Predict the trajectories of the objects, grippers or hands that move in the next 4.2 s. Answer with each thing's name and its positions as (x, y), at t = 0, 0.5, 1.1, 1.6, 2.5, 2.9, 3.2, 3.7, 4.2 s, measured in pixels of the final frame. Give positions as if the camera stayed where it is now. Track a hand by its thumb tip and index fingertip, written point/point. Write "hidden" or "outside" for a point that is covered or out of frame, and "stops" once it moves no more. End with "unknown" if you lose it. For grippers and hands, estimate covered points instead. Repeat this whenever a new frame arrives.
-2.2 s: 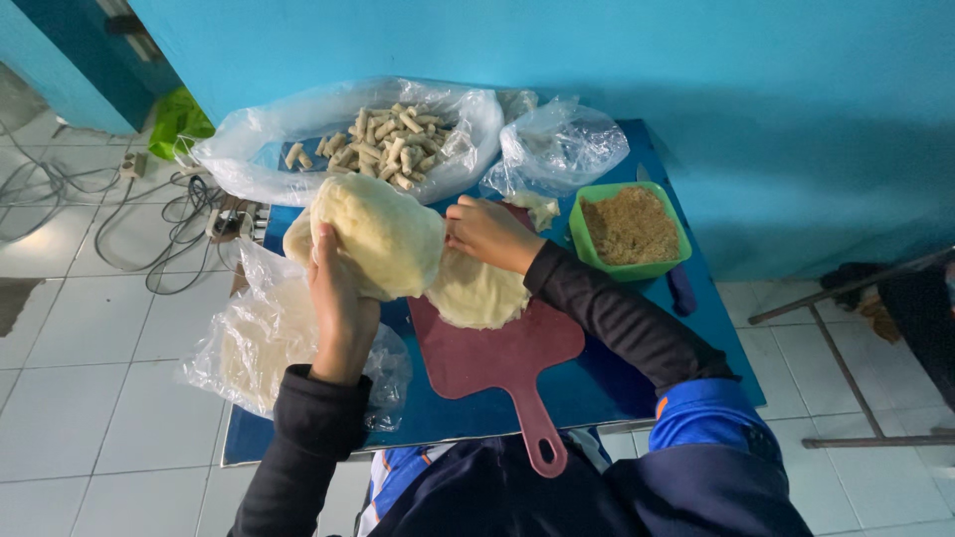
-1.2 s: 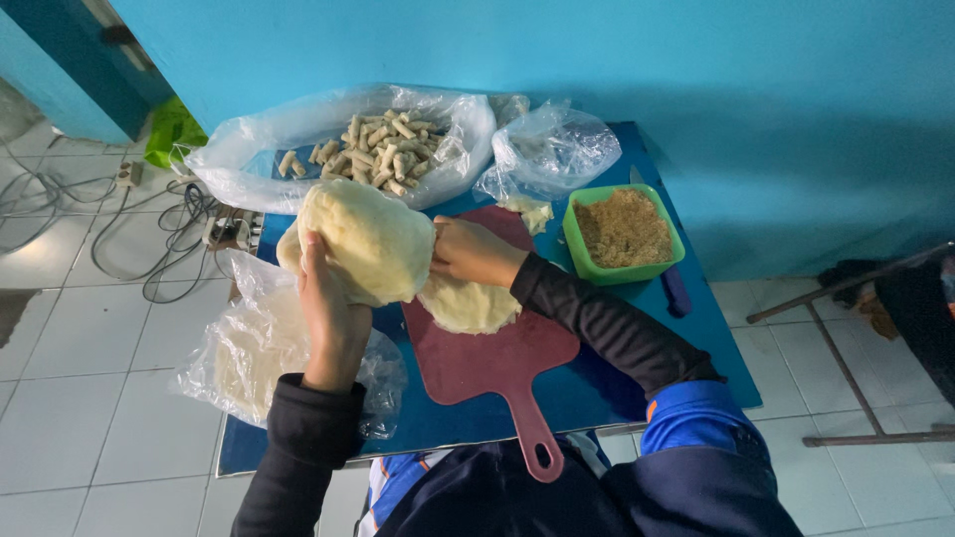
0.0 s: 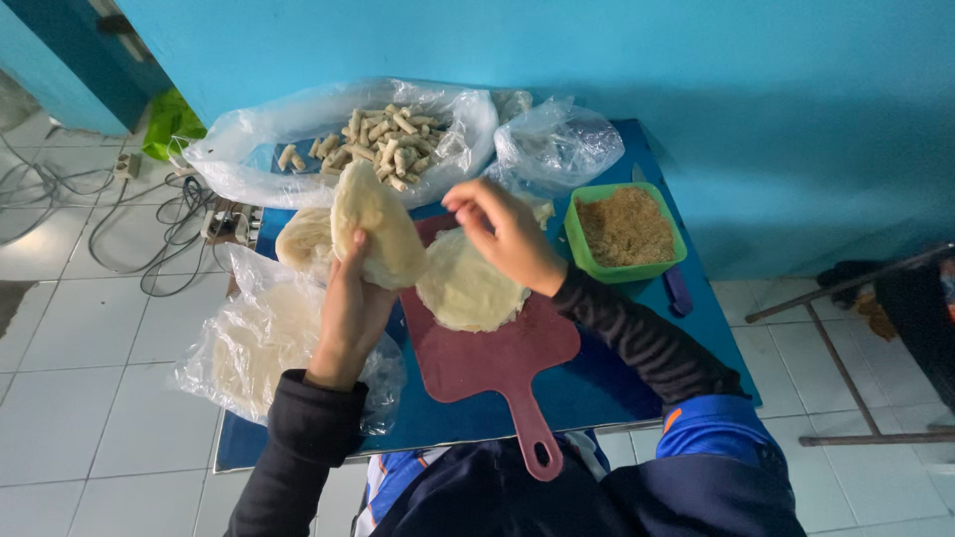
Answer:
stack of pale spring roll wrappers: (378, 227) (400, 222) (405, 228) (410, 229) (404, 234) (417, 248) (412, 236) (420, 257) (430, 268)
thin round spring roll wrapper: hidden hidden hidden hidden hidden (449, 242) (440, 250) (454, 238) (465, 257)
left hand: (358, 235)/(373, 210) (409, 270)/(386, 207) (420, 273)/(392, 210) (423, 274)/(397, 214) (419, 256)/(397, 224) (411, 252)/(401, 228) (416, 256)/(405, 231) (411, 251)/(403, 247) (429, 260)/(423, 230)
right hand: (456, 213)/(450, 202) (433, 271)/(431, 249) (436, 265)/(436, 253) (438, 254)/(439, 244) (427, 283)/(432, 250) (459, 226)/(462, 219) (433, 270)/(438, 235) (478, 208)/(473, 201) (454, 247)/(443, 231)

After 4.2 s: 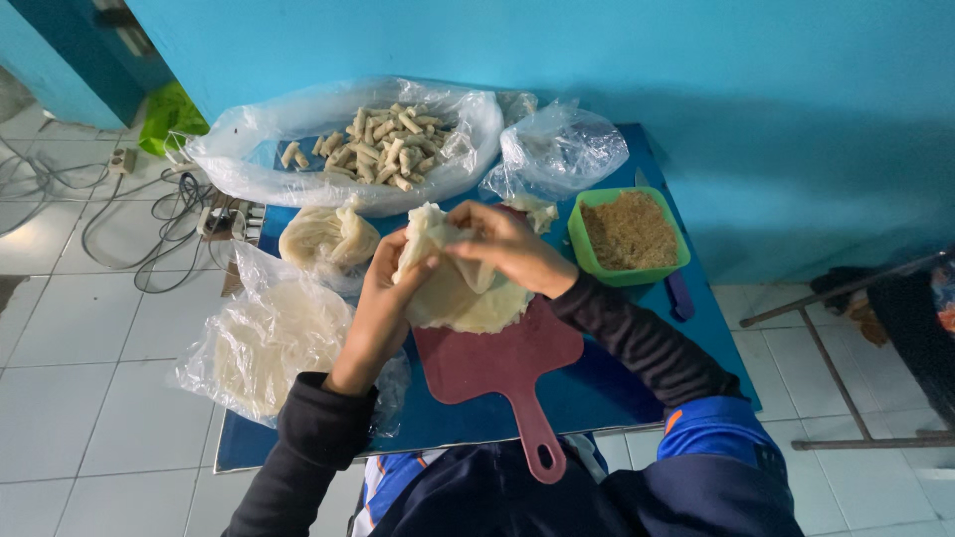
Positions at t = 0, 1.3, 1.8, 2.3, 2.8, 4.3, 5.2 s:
stack of pale spring roll wrappers: (430, 268) (372, 238) (353, 243) (355, 242) (362, 243) (363, 245) (377, 232)
thin round spring roll wrapper: (466, 258) (483, 186) (486, 233) (469, 277) stops
left hand: (429, 260)/(423, 230) (318, 239)/(339, 213) (306, 235)/(331, 209) (314, 234)/(334, 207) (320, 234)/(342, 210) (324, 236)/(345, 212) (343, 229)/(371, 208)
right hand: (455, 248)/(444, 231) (531, 163)/(511, 164) (516, 211)/(495, 196) (494, 293)/(457, 281) (515, 298)/(499, 287) (502, 326)/(503, 317) (449, 309)/(440, 306)

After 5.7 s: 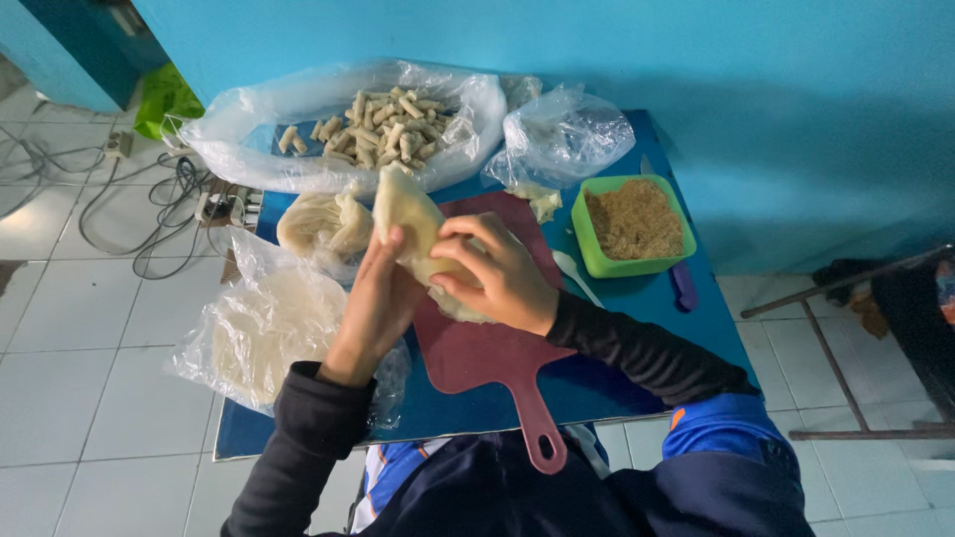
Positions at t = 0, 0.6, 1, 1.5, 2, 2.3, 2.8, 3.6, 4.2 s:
stack of pale spring roll wrappers: (410, 227) (436, 230) (443, 236) (439, 240) (428, 240) (433, 257) (443, 258) (434, 254) (428, 258)
left hand: (397, 233)/(410, 199) (433, 257)/(423, 214) (438, 260)/(430, 217) (436, 263)/(431, 221) (441, 266)/(436, 226) (438, 269)/(426, 217) (441, 276)/(441, 232) (442, 263)/(441, 225) (410, 267)/(421, 224)
right hand: (440, 279)/(437, 253) (454, 259)/(466, 242) (467, 241)/(475, 233) (474, 240)/(477, 233) (462, 262)/(467, 252) (480, 244)/(489, 238) (476, 230)/(460, 220) (449, 256)/(456, 229) (482, 238)/(456, 215)

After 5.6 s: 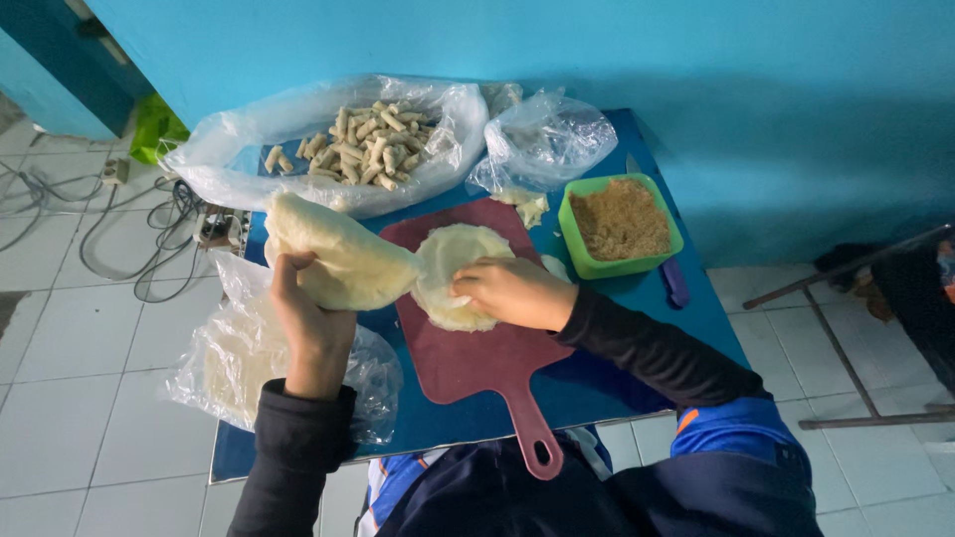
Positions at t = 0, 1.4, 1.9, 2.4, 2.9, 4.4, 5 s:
stack of pale spring roll wrappers: (340, 255) (355, 237) (358, 238) (360, 239) (370, 239) (401, 235) (409, 228)
thin round spring roll wrapper: (463, 274) (467, 277) (467, 279) (465, 280) (469, 278) (480, 303) (480, 303)
left hand: (303, 254)/(317, 235) (325, 235)/(333, 209) (326, 234)/(335, 209) (327, 235)/(338, 210) (328, 235)/(352, 211) (409, 270)/(382, 206) (408, 251)/(401, 211)
right hand: (476, 305)/(456, 293) (469, 260)/(464, 255) (441, 246)/(442, 238) (439, 246)/(438, 238) (432, 285)/(419, 250) (440, 229)/(434, 225) (441, 254)/(424, 249)

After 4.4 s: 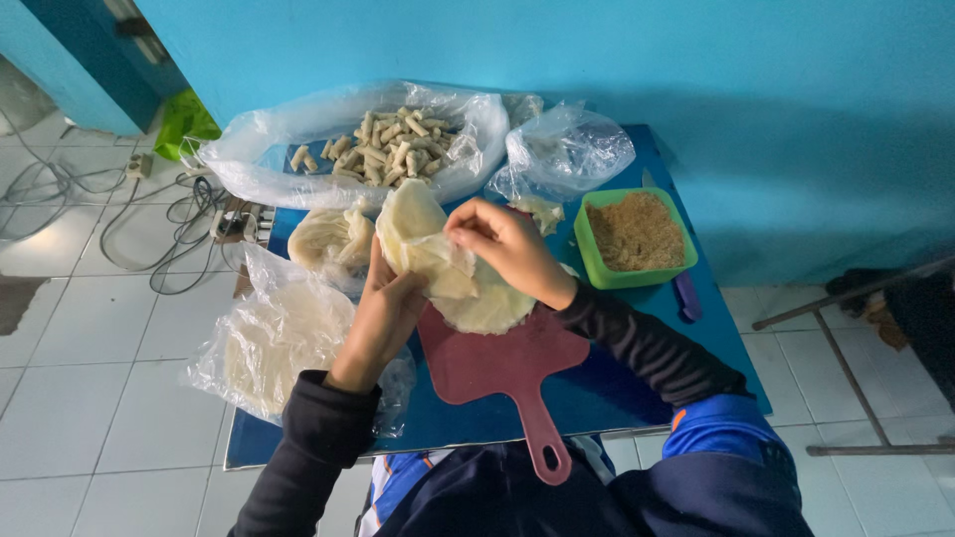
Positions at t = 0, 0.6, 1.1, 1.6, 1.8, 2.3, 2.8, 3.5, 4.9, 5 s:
stack of pale spring roll wrappers: (415, 239) (424, 233) (427, 254) (436, 265) (438, 269) (432, 266) (441, 273) (432, 265) (352, 246) (355, 248)
thin round spring roll wrapper: (445, 257) (439, 263) (454, 245) (455, 259) (460, 254) (452, 250) (461, 255) (476, 254) (519, 194) (510, 225)
left hand: (421, 274)/(398, 210) (421, 256)/(415, 216) (413, 257)/(410, 219) (440, 258)/(432, 231) (426, 254)/(427, 235) (421, 264)/(421, 241) (417, 275)/(432, 235) (404, 262)/(418, 237) (298, 252)/(321, 222) (301, 253)/(322, 227)
right hand: (454, 235)/(448, 231) (454, 259)/(438, 253) (465, 226)/(463, 219) (458, 241)/(443, 231) (478, 230)/(461, 222) (441, 268)/(443, 234) (444, 240)/(446, 231) (477, 235)/(449, 220) (532, 173)/(519, 158) (521, 194)/(505, 186)

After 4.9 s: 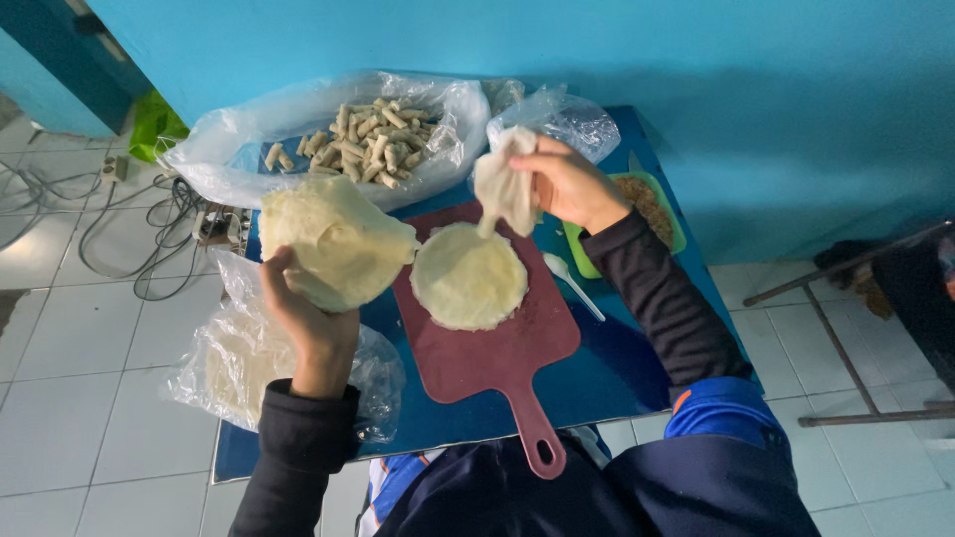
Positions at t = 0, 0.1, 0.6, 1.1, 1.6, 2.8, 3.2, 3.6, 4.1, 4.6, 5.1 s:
stack of pale spring roll wrappers: (337, 243) (341, 244) (343, 246) (349, 247) (354, 247) (361, 245) (369, 244) (365, 244) (373, 241) (401, 230) (399, 246)
thin round spring roll wrapper: (506, 182) (498, 214) (463, 273) (465, 275) (467, 276) (471, 275) (474, 275) (472, 279) (472, 281) stops
left hand: (282, 252)/(304, 219) (285, 253)/(305, 225) (295, 250)/(306, 219) (302, 250)/(307, 217) (306, 247)/(324, 218) (316, 247)/(332, 221) (317, 244)/(334, 230) (316, 245)/(334, 223) (319, 240)/(342, 213) (392, 261)/(399, 222) (376, 258)/(380, 248)
right hand: (518, 160)/(504, 145) (508, 182)/(491, 174) (472, 293)/(448, 282) (485, 313)/(470, 300) (508, 298)/(505, 286) (476, 271)/(478, 256) (469, 241)/(457, 233) (445, 267)/(437, 257) (449, 251)/(429, 237) (408, 286)/(419, 263) (460, 200)/(461, 205)

